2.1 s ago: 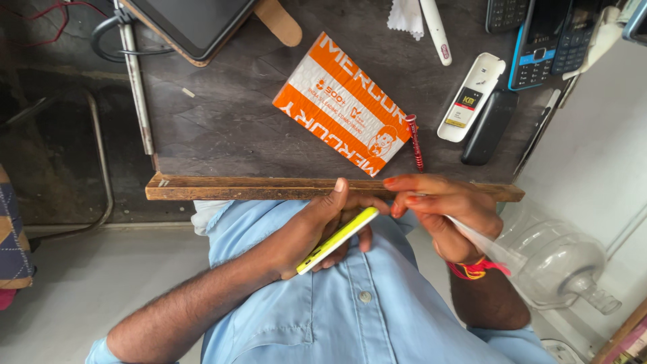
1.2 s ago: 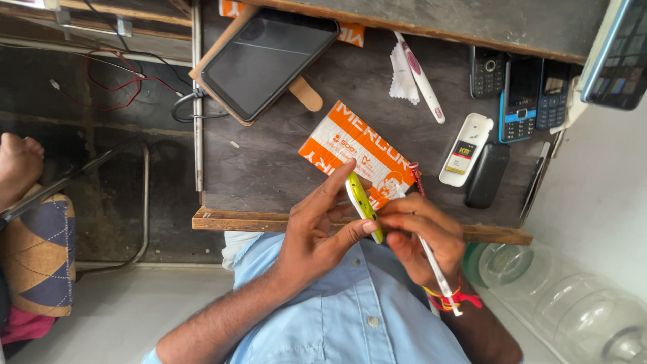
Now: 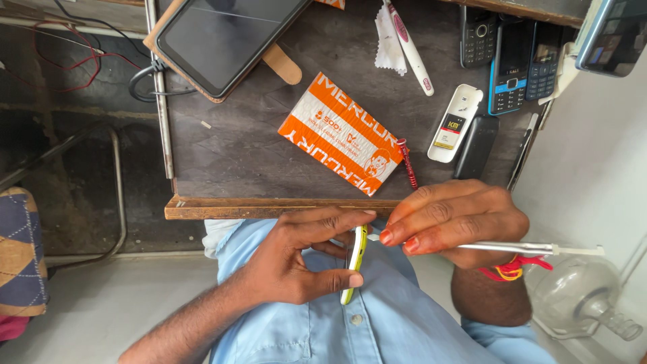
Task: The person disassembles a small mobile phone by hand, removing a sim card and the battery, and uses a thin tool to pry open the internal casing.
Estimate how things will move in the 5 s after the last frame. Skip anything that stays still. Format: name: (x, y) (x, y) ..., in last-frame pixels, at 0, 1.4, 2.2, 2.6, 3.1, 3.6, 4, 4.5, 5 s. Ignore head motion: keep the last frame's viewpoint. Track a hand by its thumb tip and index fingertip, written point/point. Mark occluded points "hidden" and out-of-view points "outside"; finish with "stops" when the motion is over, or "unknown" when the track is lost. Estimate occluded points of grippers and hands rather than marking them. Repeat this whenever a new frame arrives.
small yellow and white phone: (355, 263) (352, 276) (352, 266) (352, 248) (353, 266) (350, 283) (352, 291) (349, 301) (342, 278)
thin metal pry tool: (490, 246) (426, 233) (450, 246) (506, 231) (486, 249) (476, 241) (473, 244) (440, 250) (457, 281)
left hand: (359, 285)/(371, 216) (357, 288)/(371, 226) (362, 281)/(366, 219) (344, 275)/(365, 206) (339, 284)/(372, 242) (340, 297)/(366, 259) (332, 298)/(369, 270) (331, 306)/(366, 279) (339, 291)/(352, 257)
right hand: (405, 246)/(417, 242) (409, 248)/(379, 244) (388, 239)/(385, 234) (420, 257)/(426, 240) (399, 265)/(410, 249) (402, 275)/(409, 254) (399, 280)/(406, 261) (394, 283)/(401, 272) (380, 278)/(396, 264)

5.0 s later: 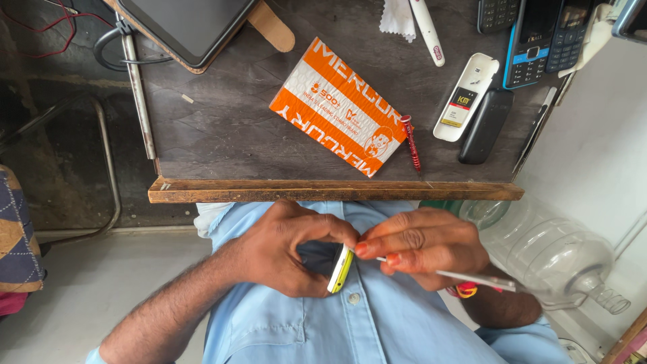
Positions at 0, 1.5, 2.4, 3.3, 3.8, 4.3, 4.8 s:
small yellow and white phone: (341, 268) (334, 230) (341, 197) (337, 158) (332, 142) (333, 138) (337, 137)
thin metal pry tool: (465, 276) (444, 220) (385, 277) (453, 183) (427, 159) (408, 177) (445, 159)
left hand: (337, 281)/(351, 247) (341, 233)/(355, 214) (336, 213)/(340, 187) (322, 170)/(342, 147) (334, 147)/(338, 128) stops
right hand: (381, 270)/(399, 258) (374, 231)/(378, 217) (343, 230)/(359, 229) (374, 175)/(381, 167) (363, 152)/(369, 147) (355, 154)/(365, 150) (378, 154)/(389, 141)

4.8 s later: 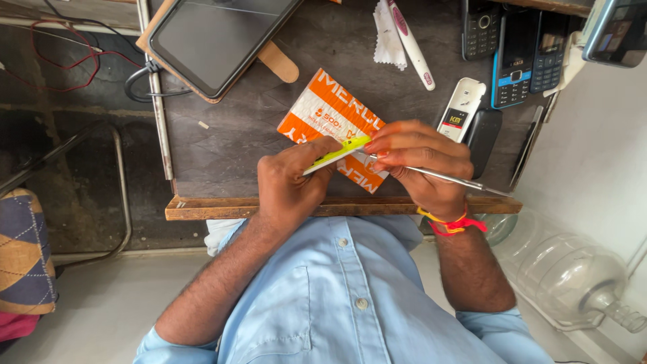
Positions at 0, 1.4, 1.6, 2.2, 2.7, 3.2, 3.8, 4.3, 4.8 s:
small yellow and white phone: (337, 156) (338, 157) (337, 158) (336, 154) (338, 158) (331, 165) (330, 159) (338, 154) (351, 163)
thin metal pry tool: (435, 174) (432, 154) (430, 149) (409, 203) (444, 169) (420, 173) (404, 204) (441, 187) (437, 186)
left hand: (332, 161)/(335, 145) (331, 163)/(338, 147) (330, 164)/(338, 146) (336, 158)/(336, 143) (336, 164)/(344, 148) (334, 165)/(345, 149) (327, 162)/(339, 140) (337, 159)/(339, 145) (361, 175)/(348, 160)
right hand: (374, 170)/(384, 158) (372, 159)/(375, 151) (371, 157)/(374, 150) (368, 162)/(371, 159) (374, 169)/(378, 158) (359, 169)/(360, 163) (349, 171)/(354, 168) (380, 168)/(389, 163) (382, 159)/(386, 140)

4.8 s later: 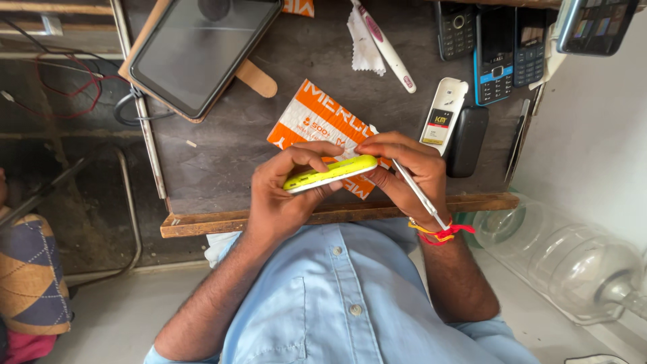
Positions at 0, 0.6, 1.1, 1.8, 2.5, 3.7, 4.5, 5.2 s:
small yellow and white phone: (331, 174) (345, 148) (353, 157) (350, 163) (357, 176) (344, 156) (347, 151) (352, 144)
thin metal pry tool: (417, 190) (467, 127) (464, 133) (456, 145) (448, 124) (432, 157) (425, 159) (419, 195)
left hand: (341, 185)/(326, 171) (332, 151)/(359, 129) (344, 163)/(366, 138) (336, 165)/(366, 145) (343, 174)/(371, 162) (337, 156)/(346, 143) (338, 157)/(343, 141) (347, 151)/(347, 132)
right hand: (362, 167)/(363, 148) (433, 136)/(423, 115) (392, 149)/(394, 136) (381, 160)/(383, 149) (389, 162)/(387, 153) (376, 157)/(381, 152) (370, 154)/(377, 153) (376, 158)/(385, 160)

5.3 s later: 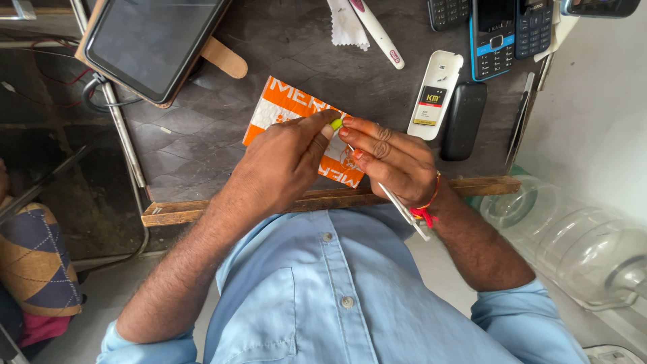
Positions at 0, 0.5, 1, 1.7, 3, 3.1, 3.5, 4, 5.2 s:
small yellow and white phone: (336, 125) (344, 132) (315, 113) (342, 142) (328, 156) (330, 156) (342, 157) (353, 150) (352, 131)
thin metal pry tool: (392, 198) (462, 145) (495, 132) (455, 138) (445, 190) (441, 196) (456, 167) (467, 159) (439, 195)
left hand: (330, 131)/(334, 113) (339, 154)/(355, 106) (290, 119)/(339, 88) (330, 149)/(361, 125) (313, 155)/(345, 148) (315, 158)/(344, 147) (331, 163)/(350, 144) (342, 158)/(361, 141) (341, 129)/(355, 125)
right hand: (361, 146)/(370, 155) (389, 140)/(399, 128) (397, 126)/(416, 109) (370, 146)/(377, 134) (364, 174)/(377, 168) (361, 177)/(374, 171) (366, 159)/(376, 151) (375, 155)/(385, 147) (368, 151)/(377, 150)

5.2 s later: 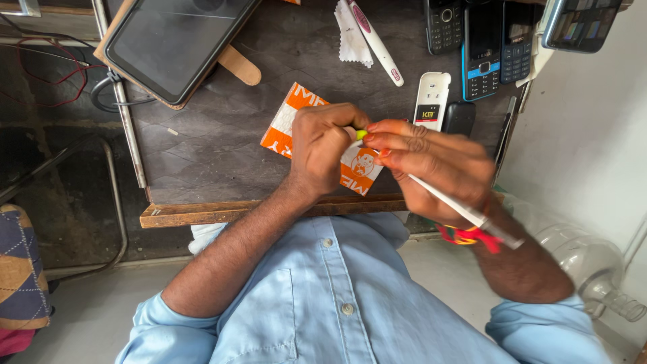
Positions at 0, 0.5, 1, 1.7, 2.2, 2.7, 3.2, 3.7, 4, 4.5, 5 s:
small yellow and white phone: (359, 136) (326, 147) (318, 163) (332, 168) (321, 153) (333, 155) (343, 149) (352, 159) stops
thin metal pry tool: (445, 198) (476, 153) (425, 181) (427, 118) (404, 221) (397, 130) (376, 174) (457, 173) (426, 179) (409, 167) (396, 185)
orange and white Mercury packet: (325, 139) (325, 139) (331, 146) (329, 146) (341, 148) stops
left hand: (349, 134)/(360, 131) (311, 143)/(348, 137) (311, 167)/(339, 154) (329, 176)/(339, 165) (314, 151)/(340, 143) (296, 157)/(333, 151) (326, 174)/(333, 142) (325, 176)/(336, 152) (328, 173)/(342, 152) (334, 172)/(345, 153) (335, 171)/(347, 149)
right hand: (377, 155)/(387, 153) (396, 146)/(411, 133) (359, 170)/(360, 162) (357, 164)/(361, 154) (349, 167)/(356, 168) (376, 154)/(373, 134) (382, 148)/(379, 140) (404, 176)/(392, 169) (375, 173)/(381, 163) (370, 169)/(373, 159) (349, 177)/(354, 171)

